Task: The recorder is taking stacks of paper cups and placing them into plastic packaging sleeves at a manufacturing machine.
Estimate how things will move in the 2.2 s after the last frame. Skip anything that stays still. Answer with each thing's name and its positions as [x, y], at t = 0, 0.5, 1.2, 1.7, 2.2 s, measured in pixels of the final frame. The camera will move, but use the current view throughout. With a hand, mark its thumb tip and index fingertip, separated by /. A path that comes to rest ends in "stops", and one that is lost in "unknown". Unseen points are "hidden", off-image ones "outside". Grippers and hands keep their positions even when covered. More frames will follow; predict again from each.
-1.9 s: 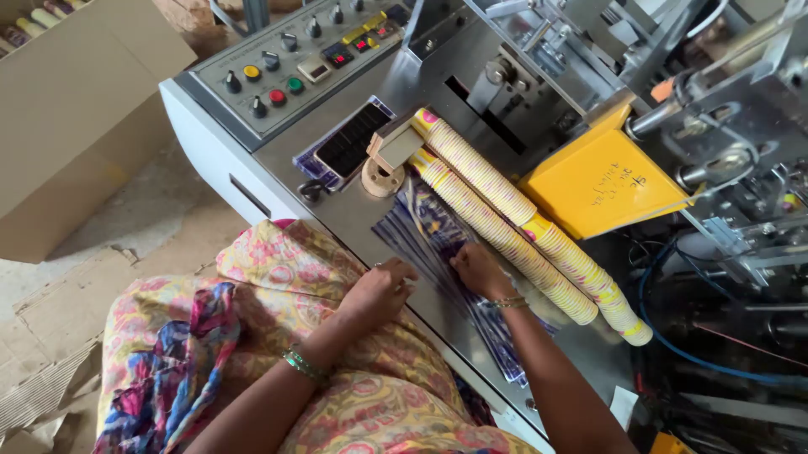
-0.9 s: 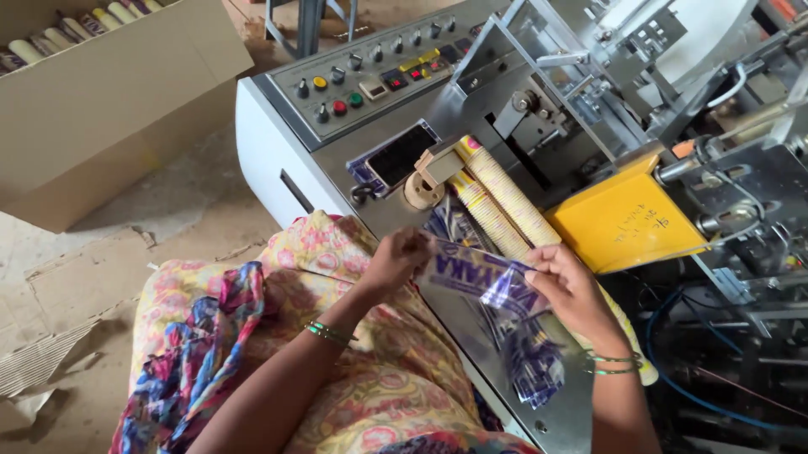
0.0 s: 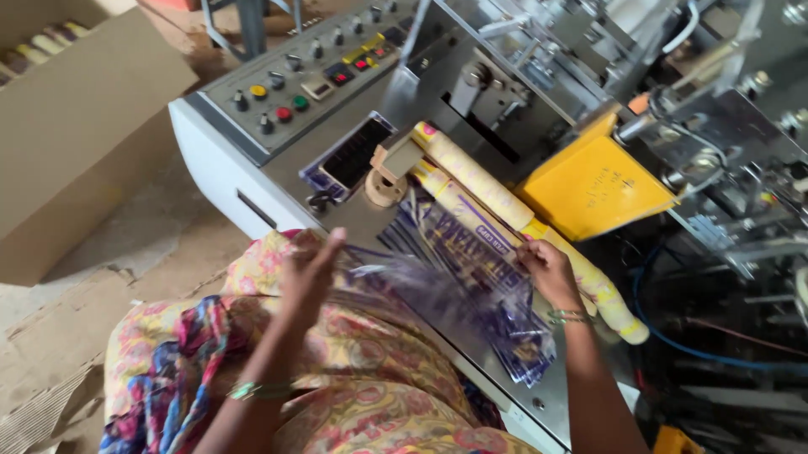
clear plastic sleeve with purple print: [410, 288] [218, 287] [408, 318] [412, 326] [390, 308]
clear plastic sleeve with purple print: [473, 246] [478, 269] stops
left hand: [338, 236]/[332, 263] [83, 309]/[93, 291] [397, 318]/[403, 288] [403, 317]/[402, 318] [403, 304]/[376, 320]
right hand: [520, 253]/[519, 251] [501, 266]/[503, 258] [421, 304]/[413, 268] [422, 304]/[416, 273] [411, 301]/[420, 287]

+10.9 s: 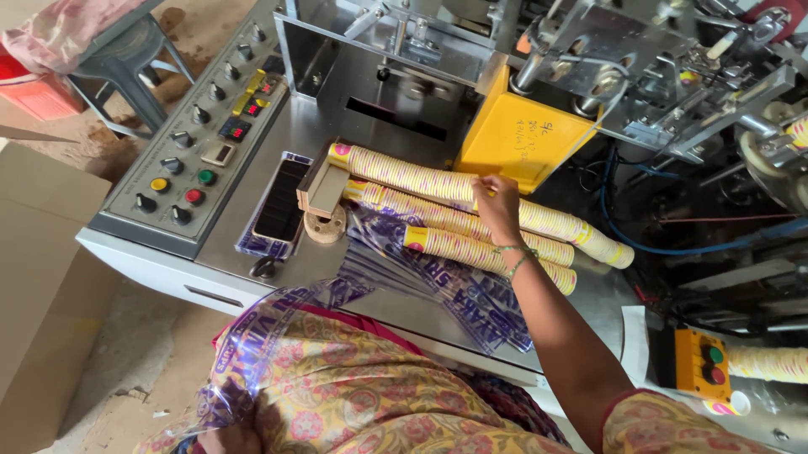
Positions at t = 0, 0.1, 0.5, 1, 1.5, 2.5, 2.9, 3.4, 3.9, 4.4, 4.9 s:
clear plastic sleeve with purple print: hidden [251, 339] [247, 361] [287, 316] [159, 266] [86, 405] [199, 371] [249, 396] [361, 332] [178, 414] outside
stack of yellow paper cups: [407, 177] [398, 175] [384, 207] [335, 259] [287, 376] [250, 435] [193, 369] [258, 403] [382, 332] [196, 420] outside
right hand: [468, 183]/[473, 187] [462, 183]/[465, 187] [406, 172]/[371, 182] [302, 203]/[266, 208] [268, 346]/[233, 292] [398, 423]/[366, 395] [296, 373]/[287, 340] [336, 406]/[342, 417] [257, 351]/[245, 343] [244, 375]/[250, 376] [239, 400]/[211, 387]

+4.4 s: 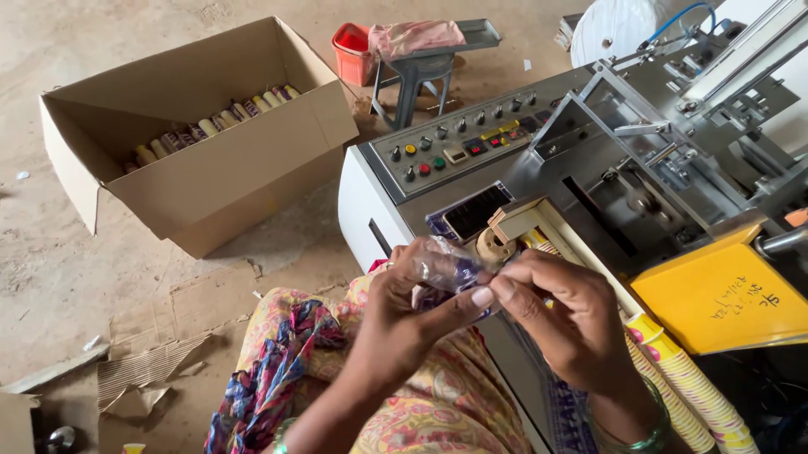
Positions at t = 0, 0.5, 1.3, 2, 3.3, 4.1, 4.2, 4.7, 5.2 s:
clear plastic sleeve with purple print: [448, 275] [442, 320] [145, 81] hidden hidden hidden hidden hidden hidden
stack of yellow paper cups: [454, 288] [440, 336] [148, 87] hidden hidden hidden hidden hidden hidden
stack of yellow paper cups: [688, 382] [688, 382] [688, 382] [693, 375] [594, 249] [586, 248] [581, 248] [585, 246] [581, 241]
left hand: [481, 299]/[476, 285] [441, 325]/[442, 342] [175, 154]/[187, 135] [474, 357]/[483, 348] [480, 345]/[481, 337] [478, 344]/[478, 336] [476, 343]/[476, 335] [533, 281]/[529, 279] [571, 252]/[571, 248]
right hand: [505, 284]/[499, 289] [479, 299]/[469, 277] [569, 303]/[576, 291] [720, 444]/[740, 444] [645, 383]/[666, 377] [598, 269]/[612, 260] [585, 258]/[597, 252] [572, 264]/[596, 251] [579, 262]/[597, 244]

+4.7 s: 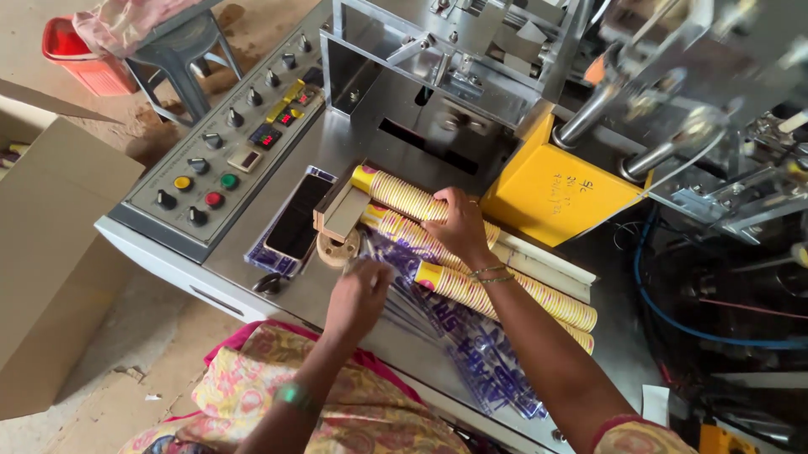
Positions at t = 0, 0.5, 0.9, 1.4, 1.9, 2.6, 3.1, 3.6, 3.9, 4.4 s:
stack of yellow paper cups: [505, 306] [505, 306] [505, 306] [505, 306] [505, 306] [505, 306] [505, 306] [512, 314] [514, 312] [520, 314]
single yellow paper cup: hidden hidden [454, 218] [385, 253] [419, 338] [540, 379] [623, 406] stops
left hand: [389, 272]/[386, 270] [419, 208]/[418, 204] [441, 213]/[433, 209] [378, 260]/[372, 264] [395, 333]/[402, 329] [375, 349]/[377, 336] [383, 336]/[383, 327] [444, 287]/[450, 275] [451, 290]/[455, 276] [455, 292]/[449, 279]
right hand: [425, 222]/[438, 199] [430, 217]/[436, 192] [455, 233]/[467, 206] [432, 230]/[439, 213] [416, 351]/[410, 317] [593, 353]/[612, 351] [535, 322]/[558, 307] [453, 303]/[464, 276] [451, 302]/[462, 274] [464, 309]/[478, 275]

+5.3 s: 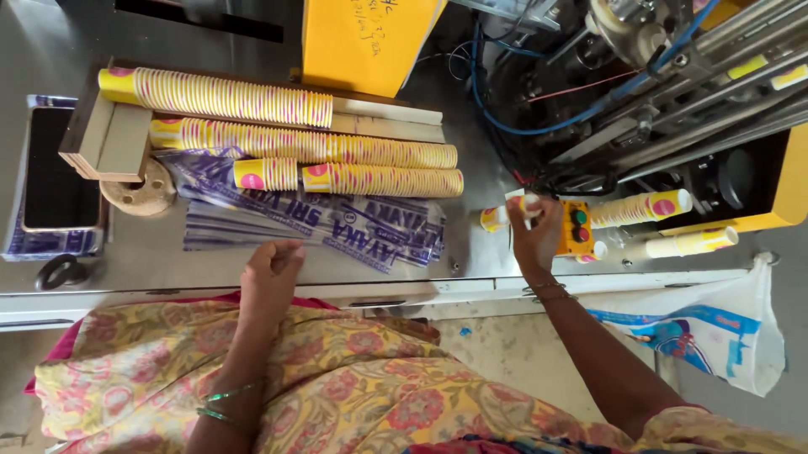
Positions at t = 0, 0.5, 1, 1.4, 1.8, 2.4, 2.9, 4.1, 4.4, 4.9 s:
stack of yellow paper cups: [384, 180] [384, 180] [384, 185] [380, 189] [378, 190] [368, 183] [372, 185] [404, 195] [362, 234] [335, 247]
single yellow paper cup: [526, 208] hidden hidden hidden hidden hidden [503, 226] stops
left hand: [301, 253]/[297, 245] [318, 227]/[291, 198] [332, 219]/[302, 193] [326, 220]/[295, 195] [326, 223]/[300, 195] [306, 229]/[288, 210] [295, 209]/[304, 168] [358, 272]/[327, 218] [328, 306]/[288, 259] [303, 317]/[268, 278]
right hand: [503, 205]/[524, 206] [459, 200]/[476, 190] [454, 192]/[451, 192] [455, 182]/[451, 193] [445, 191]/[440, 192] [446, 190]/[445, 184] [437, 188]/[438, 193] [502, 158]/[492, 99] [463, 207]/[435, 138] [461, 199]/[433, 131]

